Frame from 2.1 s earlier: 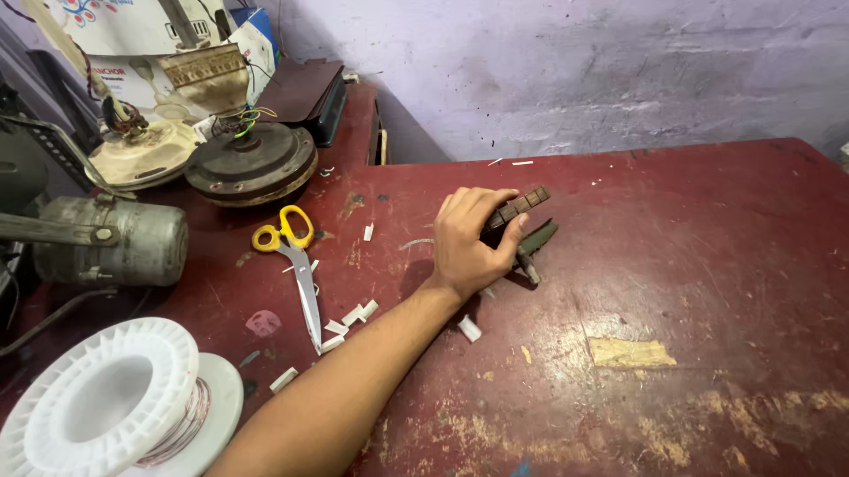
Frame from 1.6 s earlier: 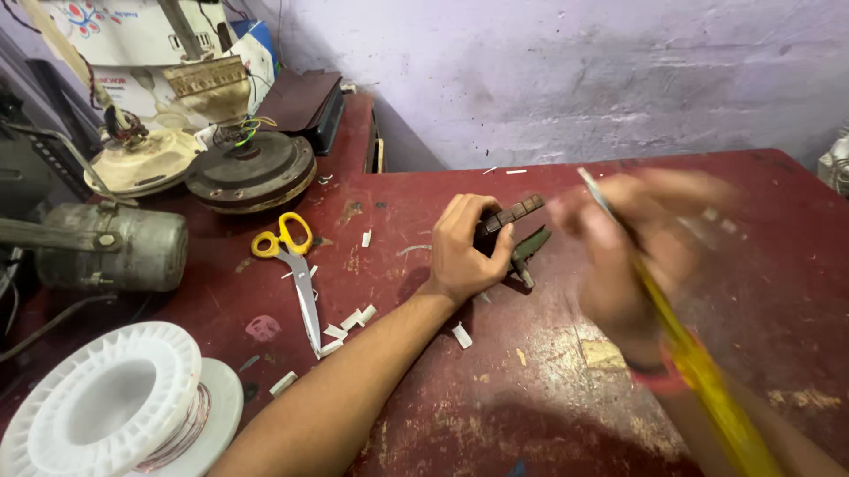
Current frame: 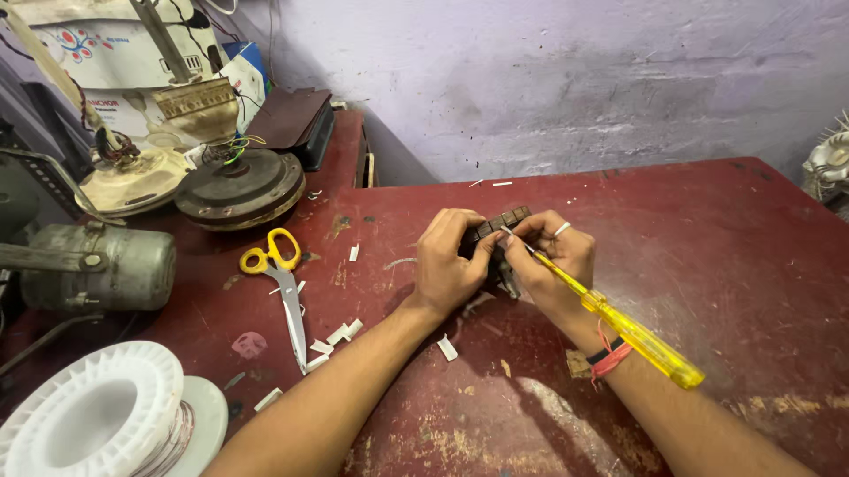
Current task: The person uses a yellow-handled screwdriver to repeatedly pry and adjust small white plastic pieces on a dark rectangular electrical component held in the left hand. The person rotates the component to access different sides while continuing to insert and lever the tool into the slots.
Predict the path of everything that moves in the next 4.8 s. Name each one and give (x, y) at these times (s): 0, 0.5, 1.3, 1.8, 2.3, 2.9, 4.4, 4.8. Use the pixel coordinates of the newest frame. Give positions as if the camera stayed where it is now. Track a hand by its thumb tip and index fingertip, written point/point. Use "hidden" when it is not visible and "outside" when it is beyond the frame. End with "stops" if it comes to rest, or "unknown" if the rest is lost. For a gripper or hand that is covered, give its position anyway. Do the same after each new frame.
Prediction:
yellow-handled screwdriver: (600, 307) (600, 311) (588, 315) (579, 321) (575, 323) (573, 320) (565, 327) (574, 319)
left hand: (496, 232)/(481, 223) (504, 240)/(486, 220) (503, 240)/(498, 213) stops

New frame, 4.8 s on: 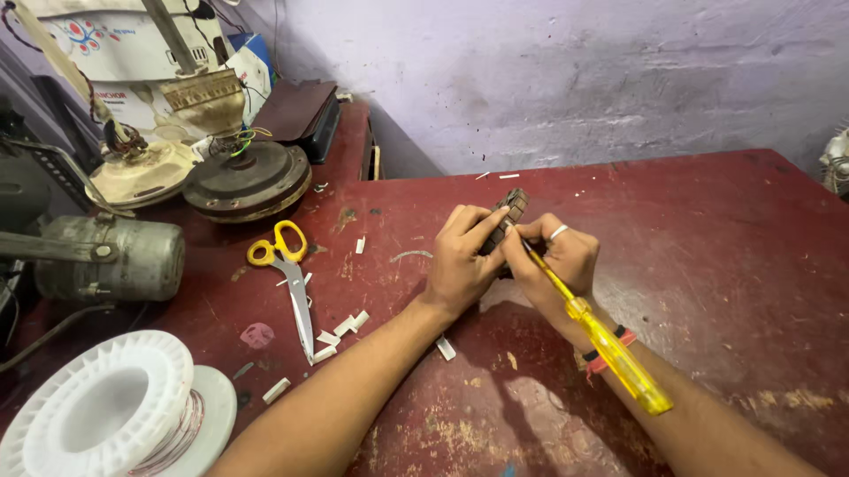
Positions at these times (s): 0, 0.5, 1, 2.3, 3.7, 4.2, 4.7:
yellow-handled screwdriver: (582, 314) (587, 310) (585, 307) (581, 320) (580, 311) (580, 300) (587, 296)
left hand: (511, 240)/(505, 208) (512, 237)/(504, 207) (510, 238)/(504, 206) (513, 242)/(504, 207) (540, 265)/(523, 271) unknown
right hand: (510, 227)/(519, 235) (513, 225)/(522, 233) (514, 221)/(523, 234) (506, 230)/(516, 237) (526, 213)/(534, 215) (522, 206)/(528, 212) (529, 205)/(536, 210)

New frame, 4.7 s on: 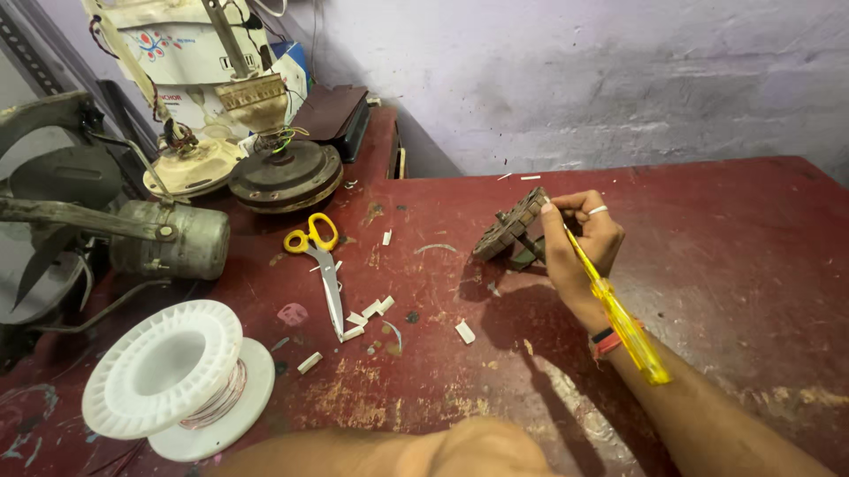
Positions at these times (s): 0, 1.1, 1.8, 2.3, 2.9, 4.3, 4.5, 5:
yellow-handled screwdriver: (604, 291) (626, 285) (617, 291) (605, 295) (607, 299) (606, 303) (602, 311) (609, 305)
left hand: outside (529, 235)/(524, 206) stops
right hand: (551, 203)/(556, 208) (538, 221)/(547, 229) (535, 220)/(540, 228) (530, 222)/(537, 230) (527, 224)/(538, 231) (534, 225)/(543, 234) stops

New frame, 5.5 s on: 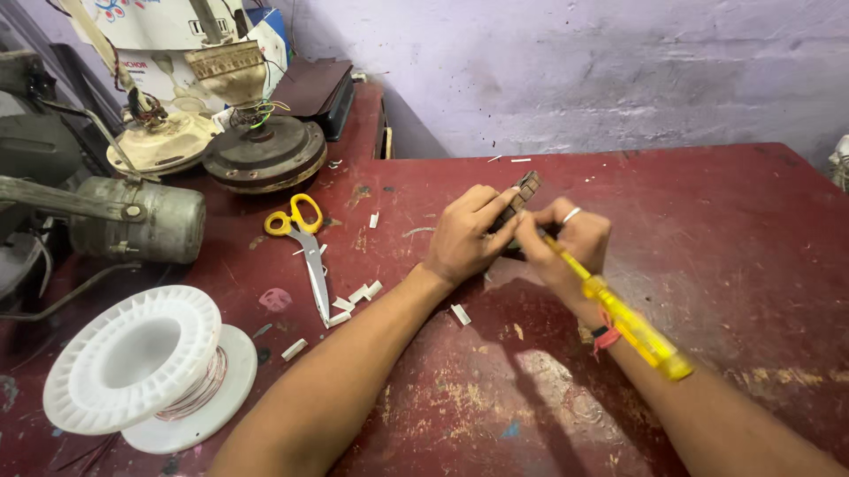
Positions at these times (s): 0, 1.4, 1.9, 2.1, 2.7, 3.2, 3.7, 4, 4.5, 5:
right hand: (524, 211)/(534, 220) (524, 211)/(535, 223) (523, 208)/(534, 220) (522, 212)/(533, 224) (529, 201)/(538, 217) (530, 201)/(537, 214) (529, 196)/(536, 211) (520, 204)/(529, 213) (512, 214)/(524, 222) (506, 220)/(524, 227)

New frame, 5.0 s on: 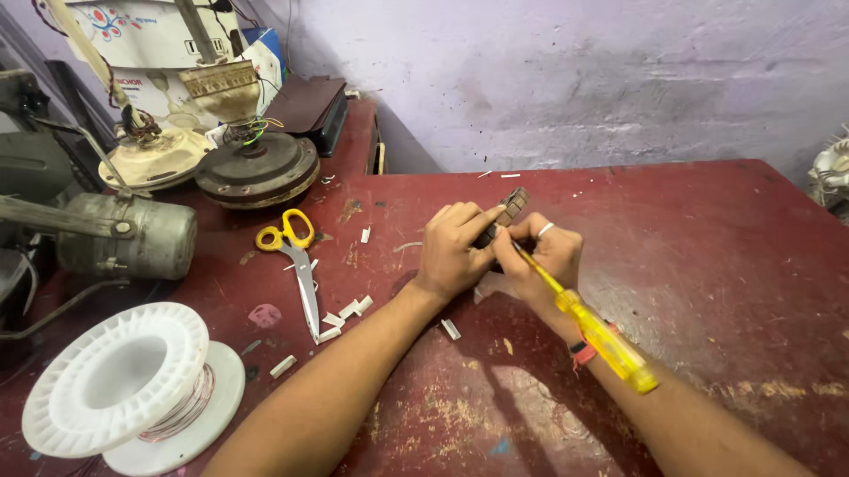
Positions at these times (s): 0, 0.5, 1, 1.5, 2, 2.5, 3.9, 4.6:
yellow-handled screwdriver: (573, 305) (585, 287) (605, 285) (602, 287) (592, 292) (589, 292) (585, 293) (571, 306)
right hand: (496, 234)/(513, 241) (506, 215)/(514, 228) (526, 214)/(535, 212) (516, 223)/(518, 230) (514, 223)/(520, 230) (514, 223)/(520, 231) (517, 216)/(523, 223) (507, 225)/(518, 233)

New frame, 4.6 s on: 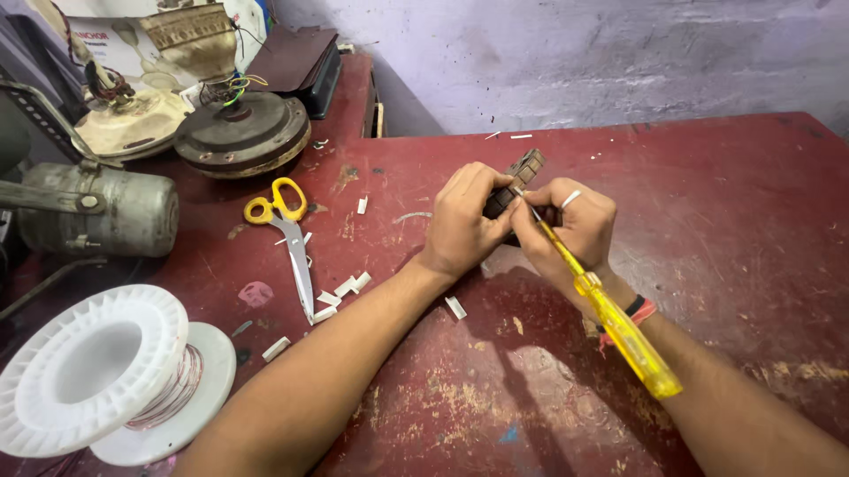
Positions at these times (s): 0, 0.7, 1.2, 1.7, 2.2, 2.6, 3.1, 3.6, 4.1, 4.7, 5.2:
yellow-handled screwdriver: (592, 288) (598, 276) (600, 282) (603, 272) (607, 267) (601, 276) (601, 274) (602, 270) (605, 265) (603, 270) (624, 264)
right hand: (521, 196)/(533, 204) (525, 186)/(533, 192) (524, 188)/(530, 197) (523, 187)/(532, 195) (527, 183)/(534, 193) (521, 186)/(528, 194) (519, 188)/(526, 197) (520, 185)/(530, 194) (527, 178)/(532, 188) (517, 187)/(528, 194) (543, 175)/(550, 185)

